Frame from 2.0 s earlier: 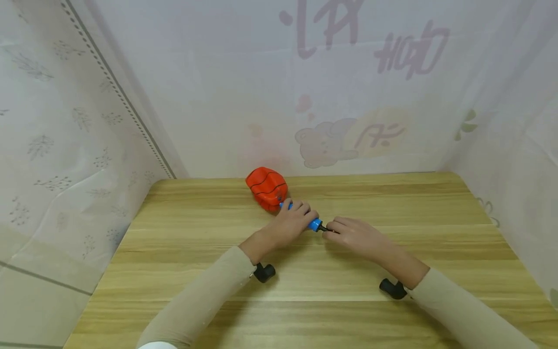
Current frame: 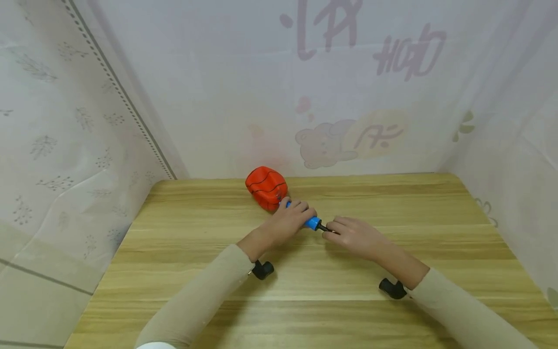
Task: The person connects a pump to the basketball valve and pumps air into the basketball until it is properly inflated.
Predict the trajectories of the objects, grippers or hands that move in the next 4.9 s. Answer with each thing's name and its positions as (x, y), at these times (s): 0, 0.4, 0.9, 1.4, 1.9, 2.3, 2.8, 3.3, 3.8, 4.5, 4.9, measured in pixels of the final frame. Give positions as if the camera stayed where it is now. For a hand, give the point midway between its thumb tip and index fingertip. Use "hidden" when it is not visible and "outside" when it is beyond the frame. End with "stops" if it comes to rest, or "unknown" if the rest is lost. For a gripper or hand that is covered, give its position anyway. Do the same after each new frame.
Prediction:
right hand: (322, 237) (342, 250) (349, 254) (325, 240) (322, 239) (340, 249) (348, 254) (322, 238) (324, 239) (346, 256) (346, 255)

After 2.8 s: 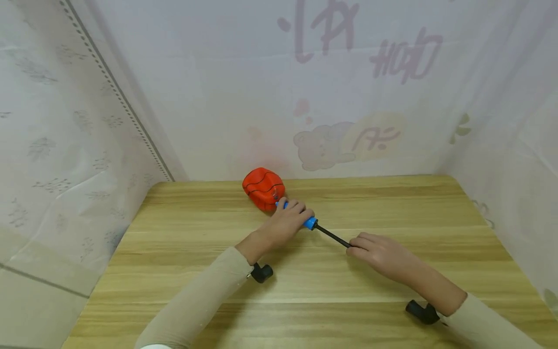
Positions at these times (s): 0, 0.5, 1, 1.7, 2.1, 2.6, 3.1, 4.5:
right hand: (346, 255) (319, 240) (321, 241) (344, 258) (344, 257) (318, 241) (313, 237) (333, 250)

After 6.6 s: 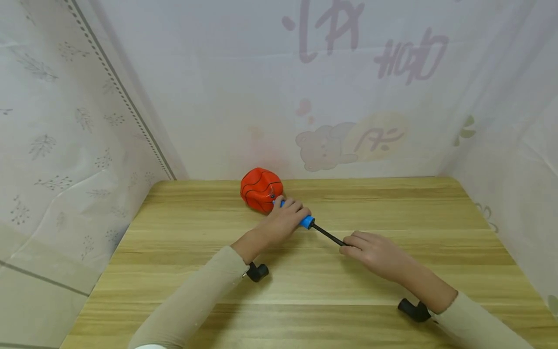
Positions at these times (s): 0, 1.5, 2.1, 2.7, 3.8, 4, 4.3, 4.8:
right hand: (338, 253) (338, 258) (324, 247) (310, 234) (339, 250) (329, 245) (317, 238) (308, 235)

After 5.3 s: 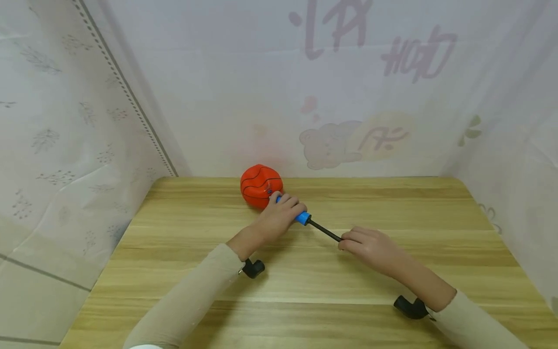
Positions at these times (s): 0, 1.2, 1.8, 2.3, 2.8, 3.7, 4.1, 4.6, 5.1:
right hand: (335, 250) (310, 231) (326, 245) (338, 250) (314, 235) (326, 242) (338, 249) (318, 236) (307, 228)

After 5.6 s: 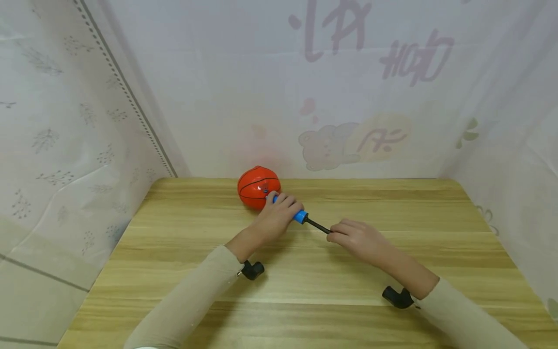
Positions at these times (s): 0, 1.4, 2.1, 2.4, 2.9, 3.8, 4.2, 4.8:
right hand: (323, 240) (306, 229) (337, 250) (327, 244) (308, 230) (335, 246) (333, 244) (308, 230)

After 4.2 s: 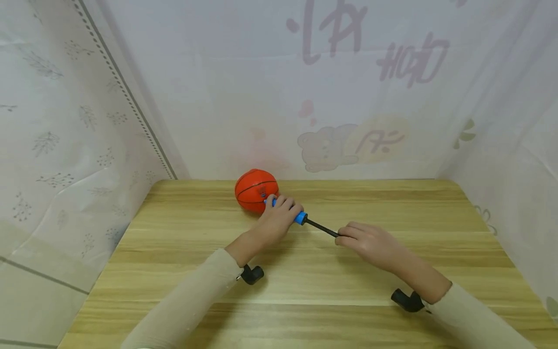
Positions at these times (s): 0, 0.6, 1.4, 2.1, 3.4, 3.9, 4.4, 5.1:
right hand: (332, 244) (307, 231) (339, 247) (310, 232) (334, 248) (310, 233) (308, 231) (333, 246)

